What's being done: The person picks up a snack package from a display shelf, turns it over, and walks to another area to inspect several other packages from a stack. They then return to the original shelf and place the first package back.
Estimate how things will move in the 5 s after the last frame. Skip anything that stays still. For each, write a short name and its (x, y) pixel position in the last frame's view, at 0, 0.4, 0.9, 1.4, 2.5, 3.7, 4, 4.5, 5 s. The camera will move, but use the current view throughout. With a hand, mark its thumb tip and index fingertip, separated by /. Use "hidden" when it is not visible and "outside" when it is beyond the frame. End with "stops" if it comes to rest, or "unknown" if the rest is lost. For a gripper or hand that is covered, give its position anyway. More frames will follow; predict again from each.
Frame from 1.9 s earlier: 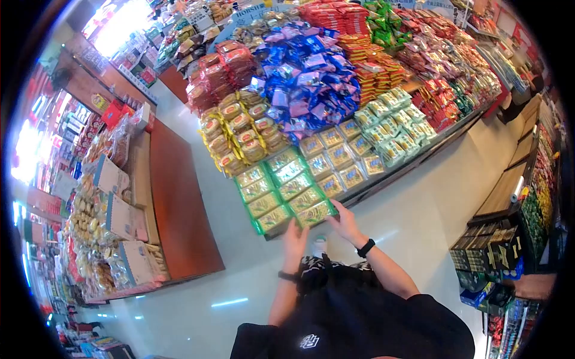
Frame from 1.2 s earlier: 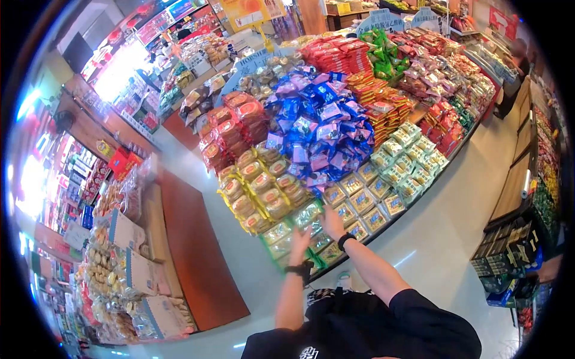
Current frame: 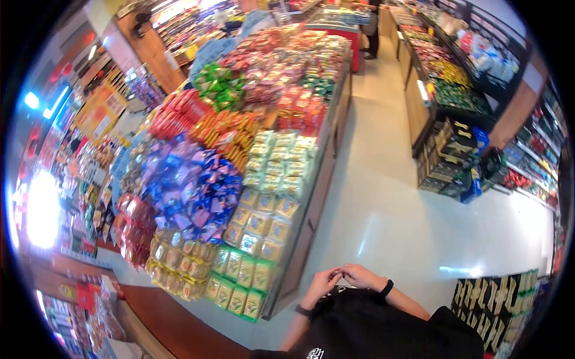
green-edged yellow cracker pack: hidden hidden hidden hidden (525, 280) (522, 282) (521, 281) (515, 274) (502, 261)
left hand: (340, 273)/(339, 266) (398, 271)/(398, 266) (435, 283)/(437, 278) (459, 288)/(461, 287) (503, 275)/(504, 275) (521, 275)/(518, 272) (518, 275)/(515, 273) (509, 275)/(506, 272) (497, 268)/(493, 264)
right hand: (344, 273)/(339, 272) (399, 276)/(395, 271) (436, 286)/(434, 281) (460, 290)/(461, 286) (506, 295)/(509, 291) (512, 290)/(518, 288) (514, 292)/(518, 289) (519, 277)/(518, 272) (505, 254)/(503, 250)

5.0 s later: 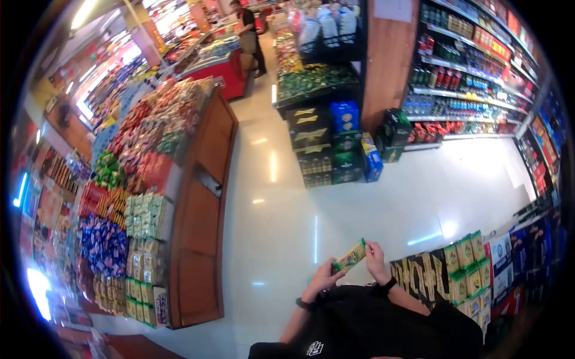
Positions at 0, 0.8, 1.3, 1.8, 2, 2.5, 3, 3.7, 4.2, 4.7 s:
green-edged yellow cracker pack: (349, 258) (274, 270) (234, 276) (198, 276) (185, 280) (158, 289) (133, 290) stops
left hand: (344, 269)/(338, 263) (277, 282)/(270, 277) (239, 286)/(233, 284) (203, 286)/(200, 284) (193, 289)/(190, 288) (165, 296)/(164, 296) (135, 293)/(133, 297) (137, 292)/(132, 292) (165, 291)/(165, 282) (178, 287)/(181, 283)
right hand: (367, 244)/(364, 239) (282, 253)/(279, 250) (239, 259)/(236, 257) (198, 260)/(199, 260) (184, 265)/(185, 265) (156, 278)/(156, 275) (135, 281)/(134, 276) (131, 281)/(129, 276) (169, 286)/(166, 286) (183, 288)/(178, 285)

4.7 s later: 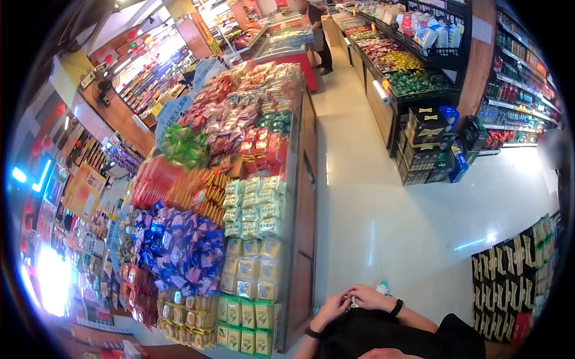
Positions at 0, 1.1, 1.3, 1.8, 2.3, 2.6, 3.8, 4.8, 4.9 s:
left hand: (350, 297)/(349, 291) (365, 265)/(364, 259) (381, 258)/(382, 248) (425, 278)/(427, 273) (453, 268)/(454, 265) (470, 256)/(471, 254) (529, 243)/(528, 243) (533, 225)/(530, 222) (533, 223)/(530, 221)
right hand: (356, 297)/(347, 295) (392, 283)/(386, 276) (411, 280)/(406, 272) (426, 284)/(424, 276) (456, 272)/(456, 264) (474, 259)/(474, 251) (534, 255)/(537, 253) (532, 243)/(540, 240) (534, 243)/(541, 240)

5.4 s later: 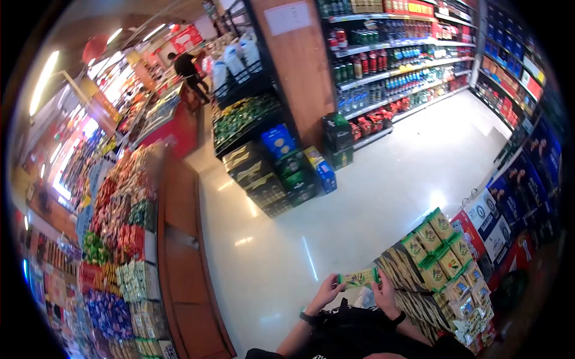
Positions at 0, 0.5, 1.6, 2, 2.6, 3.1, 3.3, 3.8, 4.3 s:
green-edged yellow cracker pack: (358, 279) (300, 295) (251, 315) (240, 315) (214, 310) (194, 310) (188, 314) (179, 327) (163, 342)
left hand: (344, 281)/(342, 276) (286, 299)/(286, 293) (233, 322)/(241, 322) (222, 323)/(229, 324) (199, 318)/(205, 317) (187, 319)/(190, 318) (180, 323)/(181, 322) (175, 337)/(173, 339) (162, 351)/(161, 353)
right hand: (374, 281)/(379, 268) (312, 288)/(311, 287) (254, 304)/(255, 303) (240, 303)/(241, 303) (213, 298)/(211, 295) (188, 296)/(185, 295) (182, 300)/(180, 300) (172, 315)/(169, 315) (155, 333)/(153, 332)

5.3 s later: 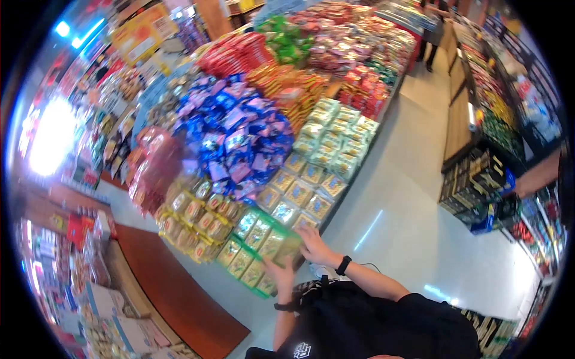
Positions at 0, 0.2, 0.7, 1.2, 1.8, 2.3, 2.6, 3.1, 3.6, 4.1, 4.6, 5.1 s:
left hand: (291, 256)/(265, 252) (290, 254)/(262, 254) (359, 269)/(356, 259) (335, 290)/(328, 290) (345, 290)/(342, 290) (386, 281)/(381, 281) (432, 284)/(433, 278) (445, 312)/(446, 309) (464, 316)/(464, 315) (481, 312)/(481, 312) (483, 322)/(483, 322) (491, 341)/(494, 338)
right hand: (304, 243)/(298, 226) (327, 251)/(324, 237) (370, 270)/(368, 269) (385, 289)/(381, 288) (402, 295)/(398, 293) (420, 301)/(415, 302) (466, 303)/(461, 305) (440, 314)/(441, 311) (463, 319)/(463, 317) (482, 320)/(482, 318) (482, 331)/(481, 330) (484, 351)/(482, 358)

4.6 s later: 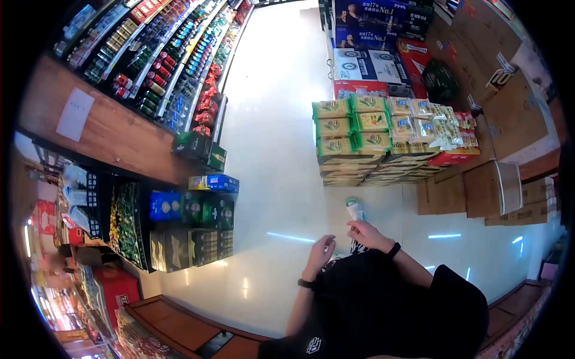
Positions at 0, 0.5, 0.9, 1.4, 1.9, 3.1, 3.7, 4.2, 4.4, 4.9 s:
green-edged yellow cracker pack: (374, 141) (374, 141) (375, 144) (374, 162) (356, 204) (336, 337) outside outside outside outside
left hand: (335, 240)/(333, 235) (362, 165)/(354, 153) (362, 149)/(354, 149) (366, 169)/(357, 166) (355, 213)/(340, 216) (338, 343)/(342, 339) outside outside outside outside
right hand: (349, 234)/(348, 226) (382, 164)/(394, 149) (388, 151)/(391, 153) (385, 165)/(392, 164) (368, 199)/(373, 191) (327, 325)/(324, 324) (313, 356)/(307, 358) outside outside outside

